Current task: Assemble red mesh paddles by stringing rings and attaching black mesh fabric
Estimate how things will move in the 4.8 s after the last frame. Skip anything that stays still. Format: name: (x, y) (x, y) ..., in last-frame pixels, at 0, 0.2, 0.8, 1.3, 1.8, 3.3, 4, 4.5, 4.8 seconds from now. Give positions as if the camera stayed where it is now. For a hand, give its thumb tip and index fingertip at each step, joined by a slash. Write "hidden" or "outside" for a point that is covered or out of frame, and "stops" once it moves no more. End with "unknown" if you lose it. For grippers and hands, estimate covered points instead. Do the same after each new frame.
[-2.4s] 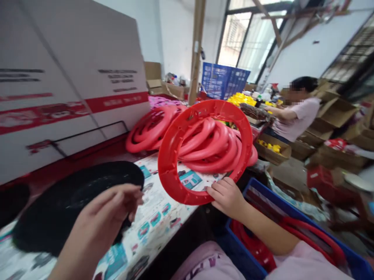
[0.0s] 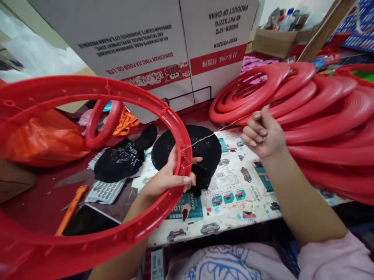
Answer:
red plastic ring frame: (79, 175) (100, 174) (115, 171) (96, 179) (119, 175) (143, 181) (147, 184) (159, 204) (153, 203)
thin pale string: (219, 130) (233, 161) (213, 148) (207, 139) (208, 143) hidden (239, 155) (231, 161) (227, 164)
left hand: (193, 180)/(185, 142) (182, 170)/(181, 147) (180, 152)/(189, 161) (182, 152)/(185, 152) (183, 154)/(193, 159) (212, 186)/(210, 172) (215, 201)/(208, 162) (215, 187)/(209, 165) (212, 191)/(210, 162)
right hand: (263, 101)/(256, 119) (309, 93)/(298, 100) (236, 139)/(229, 126) (217, 163)/(208, 151) (195, 169)/(191, 156) (206, 171)/(206, 176) (209, 170)/(212, 171) (206, 173)/(207, 175) (205, 171)/(206, 172)

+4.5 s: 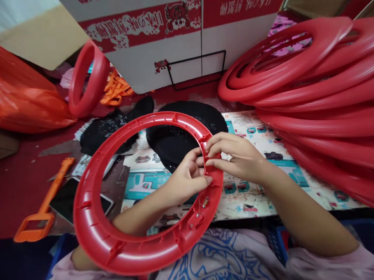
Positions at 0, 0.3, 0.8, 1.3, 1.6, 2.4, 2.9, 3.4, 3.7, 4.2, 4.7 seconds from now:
red plastic ring frame: (149, 193) (142, 190) (106, 174) (116, 184) (122, 189) (122, 187) (136, 197) (134, 194) (139, 198) (137, 201) (135, 198)
thin pale string: (243, 150) (237, 153) (236, 156) (244, 170) (234, 164) (240, 162) (240, 159) (239, 160) (238, 160) (237, 163) (242, 162)
left hand: (218, 178)/(212, 151) (214, 181)/(214, 148) (216, 186)/(214, 155) (216, 178)/(211, 154) (214, 182)/(208, 156) (217, 193)/(216, 162) (215, 178)/(211, 156) (220, 199)/(220, 173) (223, 182)/(217, 159) (219, 177)/(213, 160) (219, 192)/(219, 166)
right hand: (208, 161)/(210, 163) (208, 159)/(209, 160) (211, 161)/(210, 164) (211, 164)/(206, 167) (208, 170)/(206, 174) (212, 163)/(206, 168) (207, 169)/(207, 168) (210, 166)/(208, 168) (210, 164)/(208, 169) (211, 168)/(210, 174) (209, 170)/(207, 171)

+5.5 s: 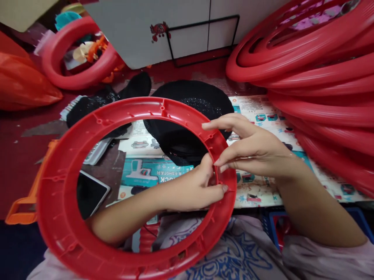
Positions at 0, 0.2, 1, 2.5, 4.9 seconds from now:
red plastic ring frame: (137, 189) (136, 188) (128, 192) (119, 174) (150, 213)
thin pale string: (257, 158) (259, 158) (261, 171) (249, 160) (268, 134)
left hand: (228, 187)/(228, 165) (229, 190)/(227, 167) (224, 183)/(225, 160) (215, 178)/(217, 151) (187, 254)/(185, 238)
right hand: (221, 162)/(217, 170) (220, 160)/(218, 166) (222, 161)/(217, 163) (219, 169)/(217, 172) (242, 152)/(244, 145)

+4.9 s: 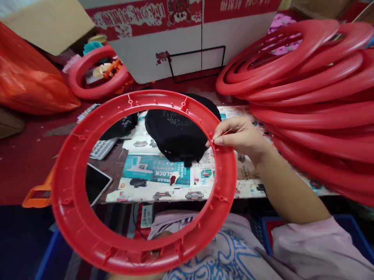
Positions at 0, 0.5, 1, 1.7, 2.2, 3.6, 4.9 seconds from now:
red plastic ring frame: (145, 181) (151, 173) (150, 178) (122, 161) (134, 164) (146, 172) (148, 170)
thin pale string: (231, 131) (226, 131) (225, 136) (216, 136) (233, 146) (233, 152) (245, 151)
left hand: (176, 242)/(175, 231) (184, 258)/(193, 236) unknown
right hand: (213, 144)/(216, 139) (213, 141)/(215, 137) (209, 146)/(212, 141) (200, 141)/(202, 139) (206, 152)/(207, 153) (208, 156)/(207, 162) (214, 162)/(215, 164)

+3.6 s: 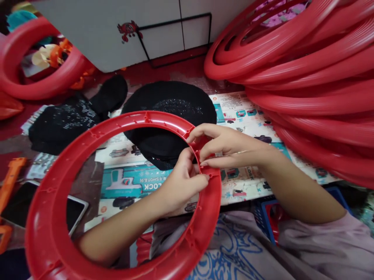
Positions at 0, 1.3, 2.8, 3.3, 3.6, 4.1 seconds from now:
red plastic ring frame: (124, 201) (127, 196) (130, 207) (127, 201) (124, 203) (131, 203)
thin pale string: (237, 153) (254, 153) (245, 151) (246, 149) (241, 154) (241, 153)
left hand: (215, 175)/(207, 151) (220, 206)/(223, 167) (223, 198)/(218, 163) (222, 190)/(220, 157) (218, 181)/(212, 157) (219, 180)/(213, 157)
right hand: (207, 162)/(206, 169) (215, 171)/(217, 173) (208, 163)/(208, 166) (211, 163)/(212, 165) (208, 165)/(207, 169) (204, 165)/(205, 167)

